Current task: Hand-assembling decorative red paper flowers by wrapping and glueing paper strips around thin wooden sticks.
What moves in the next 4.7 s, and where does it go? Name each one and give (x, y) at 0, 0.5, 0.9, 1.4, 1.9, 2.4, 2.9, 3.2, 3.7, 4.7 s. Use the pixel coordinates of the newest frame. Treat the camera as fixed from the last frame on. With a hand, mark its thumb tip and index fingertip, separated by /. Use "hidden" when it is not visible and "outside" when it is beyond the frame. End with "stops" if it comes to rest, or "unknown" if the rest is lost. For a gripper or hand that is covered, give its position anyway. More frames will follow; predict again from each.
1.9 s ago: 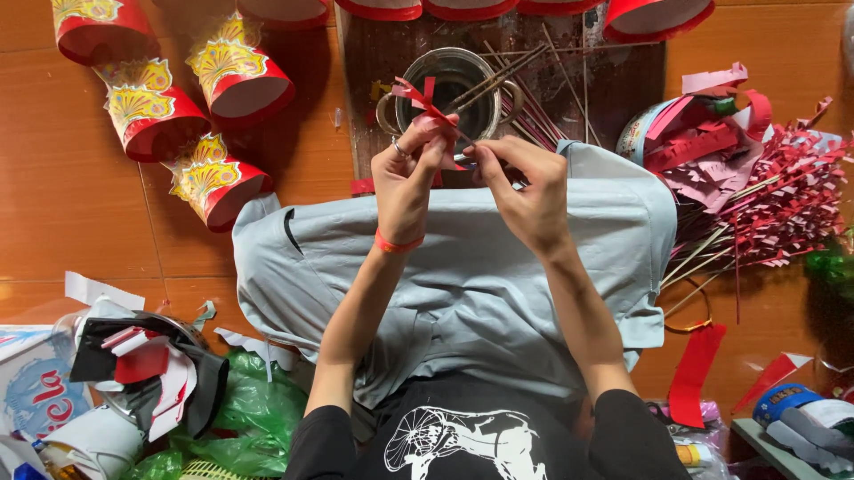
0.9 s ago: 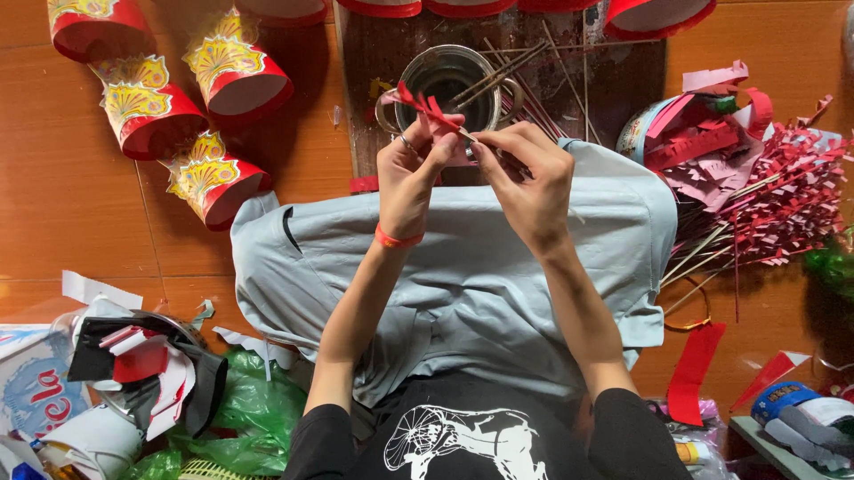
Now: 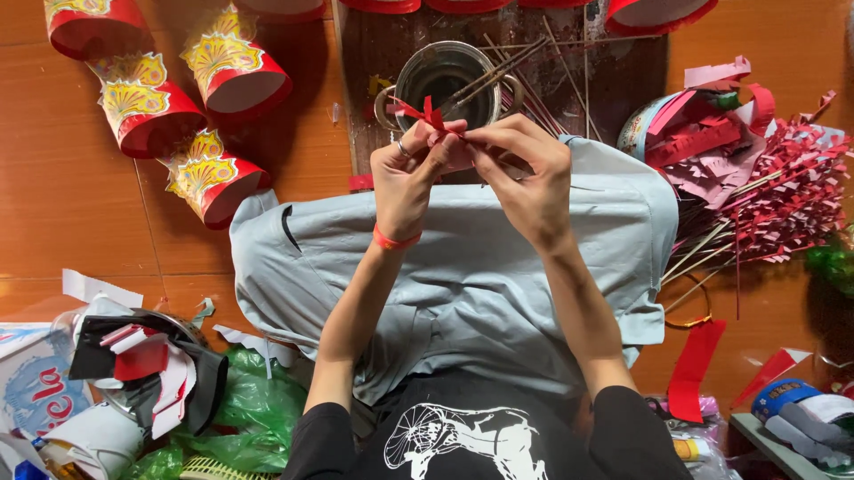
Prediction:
left hand: (445, 140)/(456, 136) (450, 143)/(460, 132) (441, 135)/(452, 128) (446, 138)/(456, 123) (453, 145)/(457, 142) (454, 144)/(457, 138) (448, 139)/(444, 142) (434, 131)/(433, 129) (437, 134)/(443, 135) (438, 134)/(444, 127)
right hand: (474, 151)/(470, 132) (480, 142)/(472, 124) (477, 150)/(478, 119) (483, 149)/(475, 129) (484, 144)/(482, 130) (482, 142)/(489, 134) (469, 154)/(474, 136) (483, 153)/(472, 147) (480, 150)/(477, 137) (480, 150)/(480, 134)

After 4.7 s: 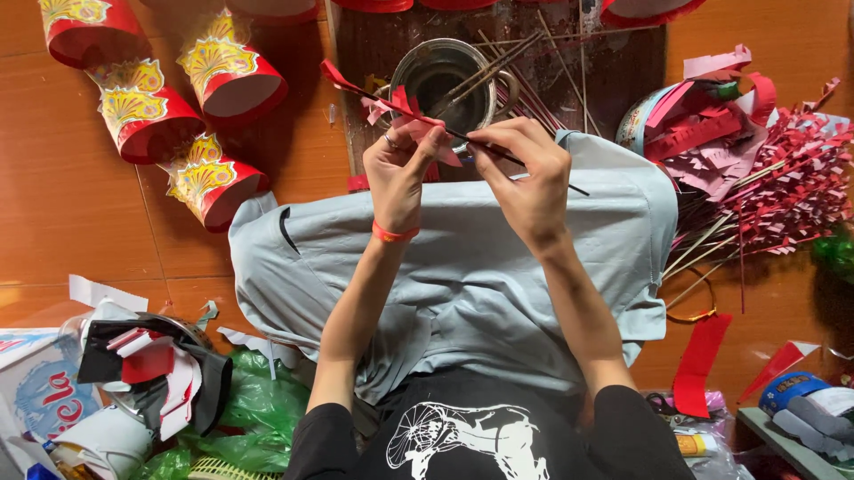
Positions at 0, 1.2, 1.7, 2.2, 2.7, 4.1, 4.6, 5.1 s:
stick wrapped in fringed red paper: (438, 125) (434, 119) (425, 110) (427, 100) (419, 93) (417, 84) (407, 101) (423, 101)
left hand: (435, 133)/(441, 125) (437, 131)/(443, 120) (437, 122)/(445, 118) (438, 121)/(437, 106) (431, 113)/(434, 110) (426, 114)/(429, 112) (425, 119)/(427, 112) (442, 127)/(441, 125)
right hand: (476, 148)/(476, 132) (480, 143)/(480, 132) (485, 137)/(490, 126) (479, 141)/(489, 130) (471, 150)/(468, 133) (477, 140)/(465, 157) (480, 147)/(479, 141) (476, 152)/(481, 145)

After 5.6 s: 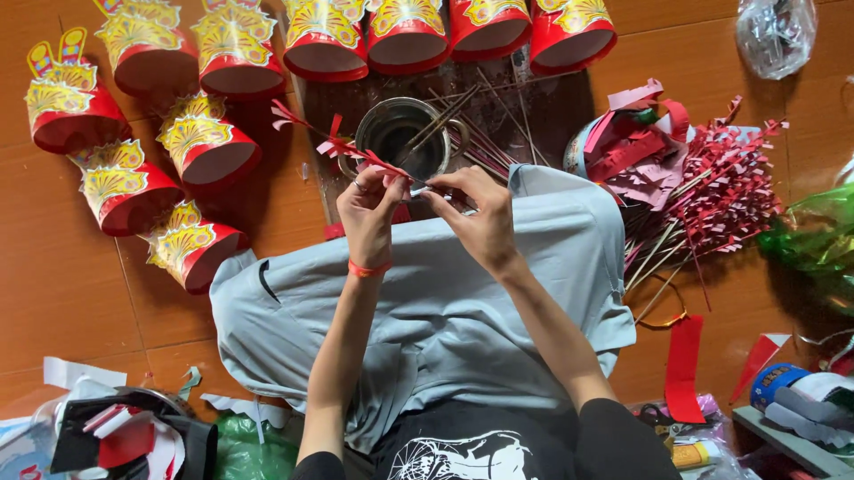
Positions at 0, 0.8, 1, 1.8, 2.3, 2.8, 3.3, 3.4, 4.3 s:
stick wrapped in fringed red paper: (374, 160) (382, 164) (386, 160) (376, 185) (376, 184) (384, 180) (372, 179) (364, 174) (366, 163)
left hand: (402, 180)/(402, 175) (399, 183)/(402, 177) (397, 184)/(399, 175) (382, 187)/(383, 183) (381, 184)/(383, 176) (382, 183)/(378, 162) (379, 181)/(371, 156) (378, 179)/(366, 153) (398, 186)/(387, 161)
right hand: (428, 194)/(432, 180) (430, 193)/(434, 184) (435, 188)/(439, 181) (418, 185)/(414, 169) (421, 182)/(413, 168) (430, 188)/(418, 173) (408, 201)/(401, 174) (414, 197)/(405, 181) (416, 196)/(414, 188)

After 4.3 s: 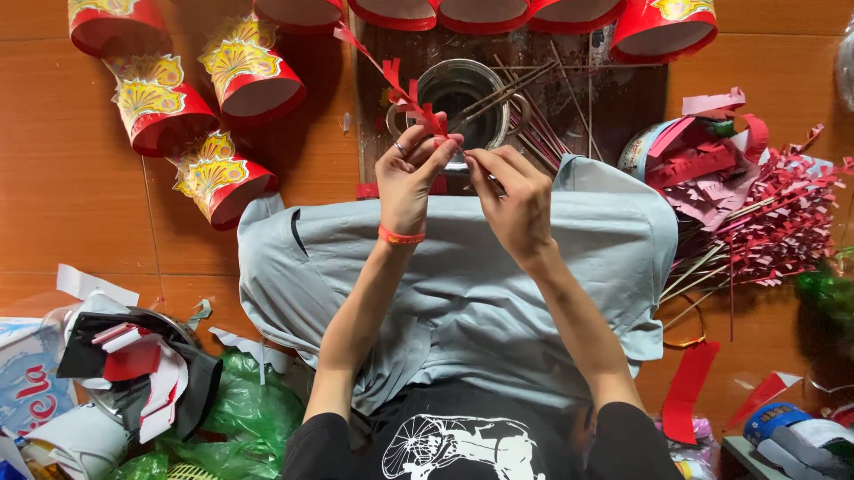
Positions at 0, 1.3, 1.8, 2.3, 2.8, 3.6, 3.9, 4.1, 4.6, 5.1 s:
stick wrapped in fringed red paper: (422, 115) (423, 105) (461, 102) (445, 128) (432, 141) (423, 146) (432, 136) (482, 105) (821, 186) (801, 207)
left hand: (450, 146)/(442, 117) (438, 142)/(427, 112) (439, 147)/(429, 107) (414, 125)/(420, 121) (401, 124)/(410, 127) (376, 119)/(383, 115) (400, 140)/(399, 95) (368, 116)/(411, 86) (363, 109)/(411, 99) (388, 133)/(414, 142)
right hand: (470, 161)/(471, 152) (468, 163)/(465, 164) (486, 155)/(492, 150) (509, 176)/(516, 169) (490, 196)/(497, 187) (486, 203)/(492, 194) (497, 194)/(491, 188) (535, 165)/(520, 173) (793, 219)/(781, 217) (733, 215)/(731, 207)

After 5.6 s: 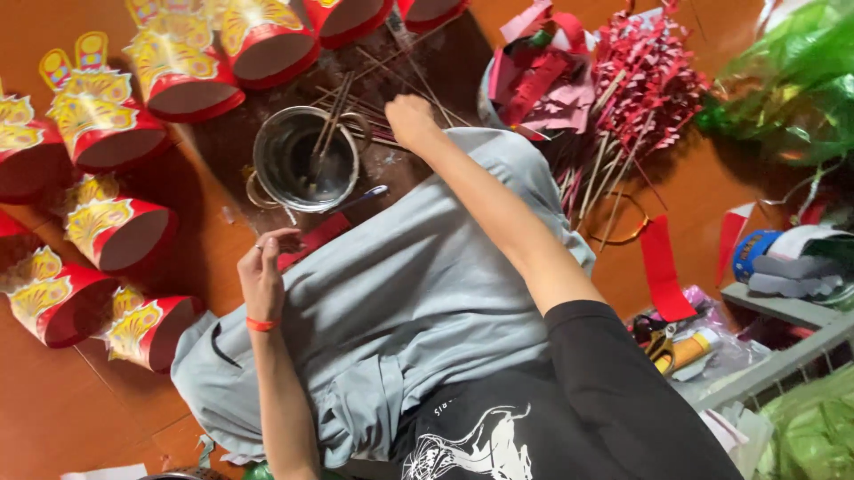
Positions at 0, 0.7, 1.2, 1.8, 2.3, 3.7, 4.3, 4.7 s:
thin bare wooden stick: hidden (378, 107) (368, 94) (433, 40) (402, 110) (447, 91) (384, 170) (390, 207)
left hand: (272, 236)/(296, 234) (300, 249)/(312, 237) (313, 248)/(317, 235) (296, 250)/(306, 236) (289, 251)/(308, 248) (309, 295)/(307, 283) (332, 256)/(316, 245) (326, 249)/(320, 247)
right hand: (401, 120)/(398, 120) (398, 120)/(401, 113) (392, 114)/(396, 111) (423, 59)/(417, 70) (409, 75)/(398, 63) (442, 109)/(439, 103) (366, 137)/(356, 144) (353, 196)/(370, 219)

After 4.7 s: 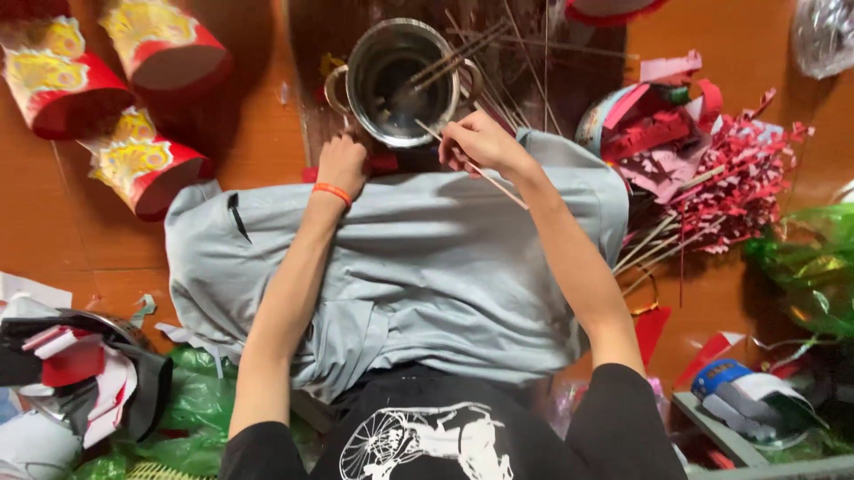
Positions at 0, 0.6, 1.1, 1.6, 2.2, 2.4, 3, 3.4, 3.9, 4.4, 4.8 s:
thin bare wooden stick: (470, 163) (490, 162) (454, 136) (455, 117) (457, 115) (455, 127) (456, 121) (457, 144) (466, 131) (499, 125) (507, 130)
red fringed paper strip: (371, 165) (380, 167) (406, 170) (419, 156) (433, 177) (433, 180) (421, 156) (430, 164) (440, 163) (442, 133) (439, 125)
left hand: (362, 166)/(358, 160) (379, 176)/(376, 159) (406, 182)/(408, 163) (413, 171)/(411, 136) (419, 173)/(431, 170) (430, 181)/(434, 184) (426, 170)/(425, 159) (425, 167)/(424, 157) (422, 159)/(422, 154) (428, 190)/(424, 165) (438, 161)/(443, 128)
right hand: (441, 131)/(443, 163) (473, 134)/(470, 166) (444, 149)/(434, 137) (426, 158)/(429, 127) (443, 174)/(442, 165) (443, 176)/(439, 165) (438, 161)/(436, 151) (439, 161)/(441, 156) (449, 162)/(448, 155) (487, 137)/(478, 147) (496, 132)/(487, 141)

